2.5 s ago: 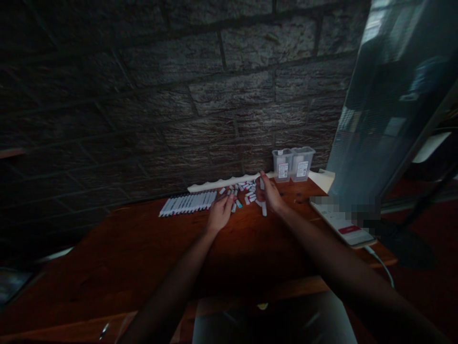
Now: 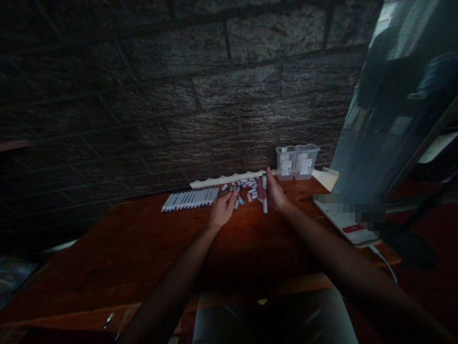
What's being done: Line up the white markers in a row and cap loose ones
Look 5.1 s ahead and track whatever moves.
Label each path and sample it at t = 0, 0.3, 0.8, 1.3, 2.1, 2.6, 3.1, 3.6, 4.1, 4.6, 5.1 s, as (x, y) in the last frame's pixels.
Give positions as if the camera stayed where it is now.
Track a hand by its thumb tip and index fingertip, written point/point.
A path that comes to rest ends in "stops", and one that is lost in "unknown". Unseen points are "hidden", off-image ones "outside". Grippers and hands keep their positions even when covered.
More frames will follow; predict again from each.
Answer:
white marker with green cap: (265, 194) (266, 195) (266, 196) (259, 192) (258, 192) (256, 194) (268, 184) (278, 192) (265, 180) (261, 180) (256, 193)
right hand: (268, 167)/(259, 185) (264, 170)/(265, 185) (262, 173)/(264, 185) (256, 177)/(252, 179) (264, 170)/(254, 190) (263, 173)/(256, 194) (262, 172)/(256, 177) (258, 190)/(256, 182) (261, 182)/(261, 181) (255, 183)/(255, 183) (248, 196)/(245, 196)

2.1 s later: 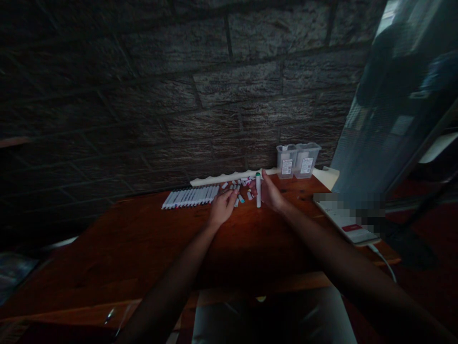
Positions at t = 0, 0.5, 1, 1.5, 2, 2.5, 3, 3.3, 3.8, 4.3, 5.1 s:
white marker with green cap: (258, 190) (257, 192) (268, 182) (279, 191) (265, 179) (261, 179) (256, 191) (257, 189) (254, 192) (258, 186) (270, 187)
white marker cap with green end: hidden hidden hidden hidden hidden hidden (243, 191) (239, 189) (242, 191) (250, 181) hidden
left hand: (237, 193)/(240, 196) (237, 193)/(240, 197) (237, 193)/(240, 195) (235, 192)/(237, 195) (235, 192)/(237, 196) (234, 191)/(236, 190) (241, 197)/(242, 189) (236, 193)/(237, 188) (239, 195)/(240, 188) (233, 188)/(234, 180) (230, 187)/(234, 186)
right hand: (264, 169)/(254, 188) (263, 172)/(256, 192) (262, 170)/(256, 175) (258, 188)/(257, 180) (261, 181)/(261, 179) (255, 182)/(256, 181) (248, 195)/(245, 194) (254, 190)/(248, 186) (254, 194)/(245, 187) (251, 189)/(247, 186) (278, 161)/(271, 180)

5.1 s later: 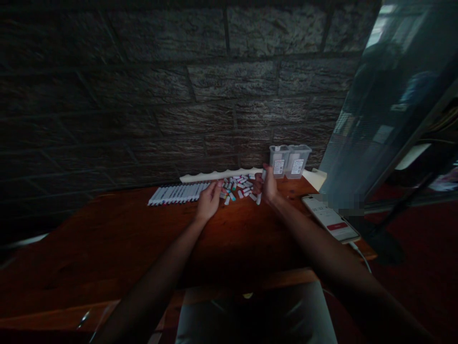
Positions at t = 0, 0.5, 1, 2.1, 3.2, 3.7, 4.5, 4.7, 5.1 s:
white marker with green cap: (261, 186) (286, 164) hidden (277, 149) hidden hidden hidden hidden hidden
right hand: (270, 160)/(263, 180) (285, 153)/(278, 163) unknown

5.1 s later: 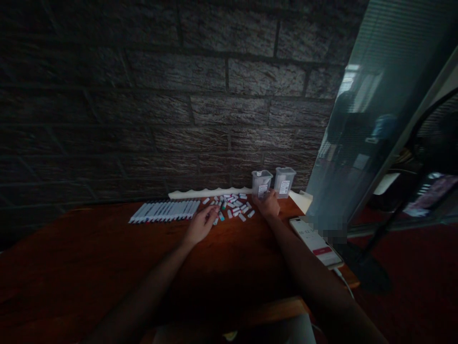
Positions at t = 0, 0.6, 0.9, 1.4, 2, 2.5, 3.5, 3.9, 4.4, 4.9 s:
white marker with gray tip: hidden hidden hidden (197, 207) (202, 213) (204, 212) (208, 203) stops
left hand: (217, 211)/(220, 208) (216, 211)/(217, 208) (210, 209)/(211, 206) (195, 212)/(192, 208) (206, 217)/(197, 216) (207, 217)/(205, 212) (208, 204)/(211, 198) stops
right hand: (255, 196)/(268, 191) (254, 197)/(267, 190) (255, 190)/(264, 183) (236, 215)/(234, 213) (237, 216)/(233, 214) (241, 218)/(236, 215) (239, 217)/(234, 213) (235, 221)/(233, 214) (234, 223)/(233, 218) (237, 221)/(232, 217)

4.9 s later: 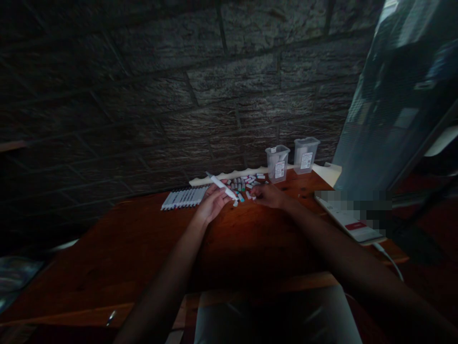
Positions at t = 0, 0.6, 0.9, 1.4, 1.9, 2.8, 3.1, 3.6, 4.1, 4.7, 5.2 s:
right hand: (257, 200)/(251, 197) (255, 202)/(251, 201) (255, 203)/(249, 202) (255, 203)/(249, 203) (255, 203)/(248, 203) (254, 202)/(253, 200) (255, 202)/(253, 200) (257, 191)/(255, 189) (259, 189)/(256, 177) (253, 196)/(251, 191) (256, 194)/(254, 193)

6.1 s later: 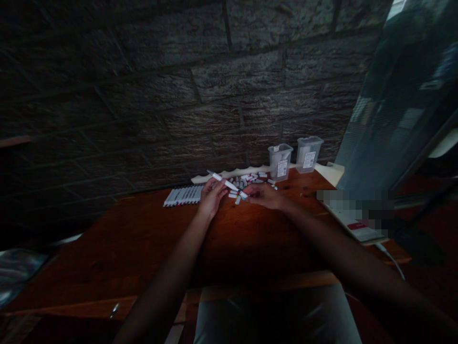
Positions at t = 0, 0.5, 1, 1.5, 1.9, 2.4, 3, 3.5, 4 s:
white marker with gray tip: (224, 182) (231, 185) (235, 185) (254, 171) (254, 172) (254, 171) (258, 167) (256, 171) (254, 173)
left hand: (226, 181)/(221, 178) (235, 187)/(232, 181) (237, 188)/(237, 184) (230, 183)/(230, 185) stops
right hand: (246, 200)/(243, 196) (246, 199)/(243, 197) (245, 196)/(242, 195) (250, 185)/(252, 181) (250, 193)/(252, 179) (252, 179)/(253, 182) (260, 170)/(256, 177) (257, 173)/(255, 180) (255, 175)/(259, 188)

